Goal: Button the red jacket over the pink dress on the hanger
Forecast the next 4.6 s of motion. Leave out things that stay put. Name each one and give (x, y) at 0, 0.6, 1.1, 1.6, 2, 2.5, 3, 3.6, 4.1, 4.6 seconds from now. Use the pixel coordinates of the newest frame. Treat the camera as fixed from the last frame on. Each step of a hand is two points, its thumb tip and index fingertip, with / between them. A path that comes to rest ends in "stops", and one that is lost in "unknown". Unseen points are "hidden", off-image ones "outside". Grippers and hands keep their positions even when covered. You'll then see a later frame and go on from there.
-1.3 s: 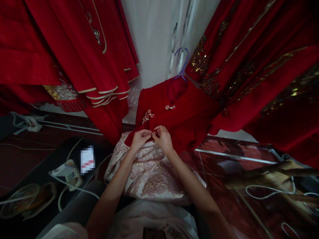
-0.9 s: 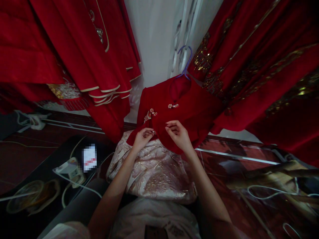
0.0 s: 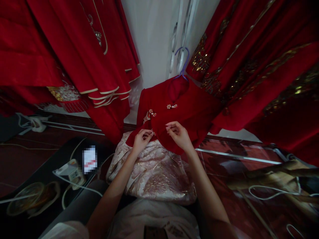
red jacket with flower clasps: (172, 116) (172, 116) (173, 114) (173, 113) (174, 113) (174, 114) (176, 114) (173, 117) (177, 97) (177, 96)
left hand: (153, 134)/(153, 133) (156, 131)/(154, 131) (154, 115)/(156, 114) (154, 112)/(156, 111) (154, 113)/(155, 111) (161, 109)/(160, 106) (175, 107)/(174, 105) (170, 107)/(170, 106) (158, 93)/(156, 94) (156, 97)/(154, 97)
right hand: (167, 128)/(167, 126) (169, 128)/(168, 126) (171, 127)/(170, 125) (170, 127)/(169, 126) (171, 127)/(170, 126) (170, 128)/(170, 126) (174, 126)/(173, 126) (169, 88)/(180, 85) (193, 91)/(203, 97) (206, 90)/(216, 94)

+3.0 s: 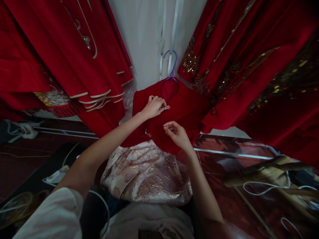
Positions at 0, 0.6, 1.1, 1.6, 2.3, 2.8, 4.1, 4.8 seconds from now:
red jacket with flower clasps: (167, 116) (164, 118) (166, 98) (166, 98) (167, 104) hidden (135, 123) (135, 123)
pink brocade dress: (148, 172) (148, 172) (148, 172) (148, 172) (147, 158) (148, 156) (149, 158) (149, 159)
left hand: (166, 108)/(165, 107) (161, 109)/(162, 108) (149, 95)/(147, 96) (148, 99)/(146, 99) (146, 92)/(145, 100) (133, 91)/(129, 100) (167, 123)/(165, 125) (166, 121)/(165, 123)
right hand: (165, 127)/(164, 127) (158, 90)/(170, 87) (183, 93)/(193, 98) (195, 91)/(205, 95) (212, 91)/(208, 92) (215, 104)/(213, 101) (216, 95)/(211, 92) (220, 94)/(215, 91)

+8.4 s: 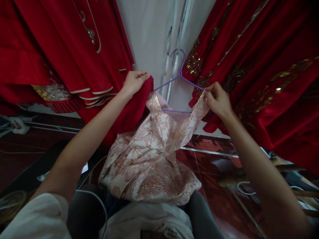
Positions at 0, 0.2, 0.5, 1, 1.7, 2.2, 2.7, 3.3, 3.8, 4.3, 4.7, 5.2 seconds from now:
red jacket with flower clasps: (134, 112) (145, 109) (140, 114) (135, 109) (132, 109) (132, 110) (130, 112) (134, 111) (164, 100) (173, 101) (178, 102) (179, 101)
purple hanger: (180, 76) (180, 76) (178, 75) (176, 74) (175, 74) (175, 73) (174, 74) (175, 74) (176, 75) (179, 75) stops
left hand: (149, 74)/(147, 77) (164, 73)/(162, 77) (154, 84)/(155, 86) (153, 84)/(154, 86) (152, 84)/(153, 84) (151, 83)/(151, 83) (155, 92)/(154, 91) (160, 92)/(160, 91) (161, 91)/(160, 91) (162, 93)/(160, 93) (157, 98)/(160, 93) (153, 102)/(158, 97)
right hand: (206, 93)/(203, 90) (206, 92)/(204, 90) (202, 89)/(200, 93) (172, 101)/(173, 105) (164, 93)/(158, 99) (165, 96)/(159, 100) (161, 96)/(158, 99) (164, 98)/(162, 102) (179, 97)/(177, 91) (221, 89)/(217, 85) unknown

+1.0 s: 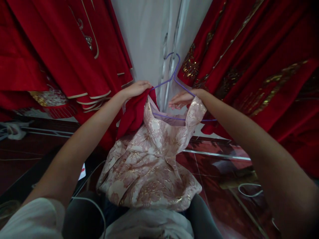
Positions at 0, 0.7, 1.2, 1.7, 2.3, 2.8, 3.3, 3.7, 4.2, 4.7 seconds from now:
red jacket with flower clasps: (134, 113) (130, 113) (131, 113) (128, 116) (133, 115) (162, 104) (172, 104) (176, 105) stops
left hand: (151, 87)/(152, 90) (150, 88)/(151, 87) (149, 87)/(149, 87) (153, 96)/(152, 94) (158, 95)/(158, 94) (159, 94)/(158, 94) (160, 97)/(159, 96) (155, 101)/(158, 97) (152, 105)/(156, 100) (151, 104)/(151, 105)
right hand: (170, 104)/(171, 107) (162, 96)/(156, 102) (163, 100)/(158, 103) (160, 99)/(157, 103) (162, 101)/(160, 106) (177, 99)/(175, 94) (218, 91)/(214, 88) unknown

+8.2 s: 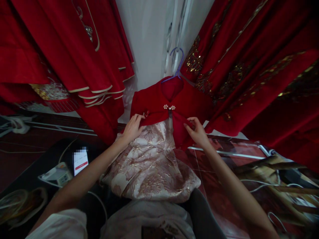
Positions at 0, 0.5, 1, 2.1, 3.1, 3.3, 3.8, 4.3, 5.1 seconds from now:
red jacket with flower clasps: (170, 106) (165, 116) stops
left hand: (142, 125)/(146, 120) (170, 146)/(174, 145) (151, 126)/(151, 123) (151, 121)/(151, 118) (158, 139)/(159, 136) (157, 138)/(157, 136) stops
right hand: (184, 124)/(187, 121) (162, 124)/(166, 118) (160, 127)/(158, 122) (155, 118)/(155, 118) (169, 137)/(171, 134) (162, 136)/(167, 133) (159, 136)/(158, 134) stops

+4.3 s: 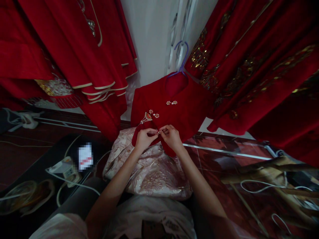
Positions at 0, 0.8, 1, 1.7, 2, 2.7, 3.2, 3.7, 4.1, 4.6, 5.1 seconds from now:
red jacket with flower clasps: (169, 114) (170, 114) (169, 114) (170, 114) (169, 115) (170, 115) (171, 115) (171, 114) (172, 115) (171, 115) (174, 93)
left hand: (158, 135)/(158, 133) (157, 135)/(158, 134) (157, 136)/(157, 133) (159, 136)/(158, 134) (160, 135)/(158, 134) (155, 126)/(152, 120) (157, 115)/(157, 114) (171, 108)/(171, 102) (175, 104)/(174, 103) (170, 104)/(169, 105) (158, 85)/(156, 86)
right hand: (162, 131)/(160, 131) (161, 133)/(160, 133) (162, 134)/(161, 133) (168, 130)/(167, 128) (161, 135)/(161, 133) (162, 136)/(163, 134) (164, 137)/(163, 134) (166, 139)/(165, 137) (170, 140)/(168, 138) (167, 94)/(172, 87) (192, 89)/(204, 89)

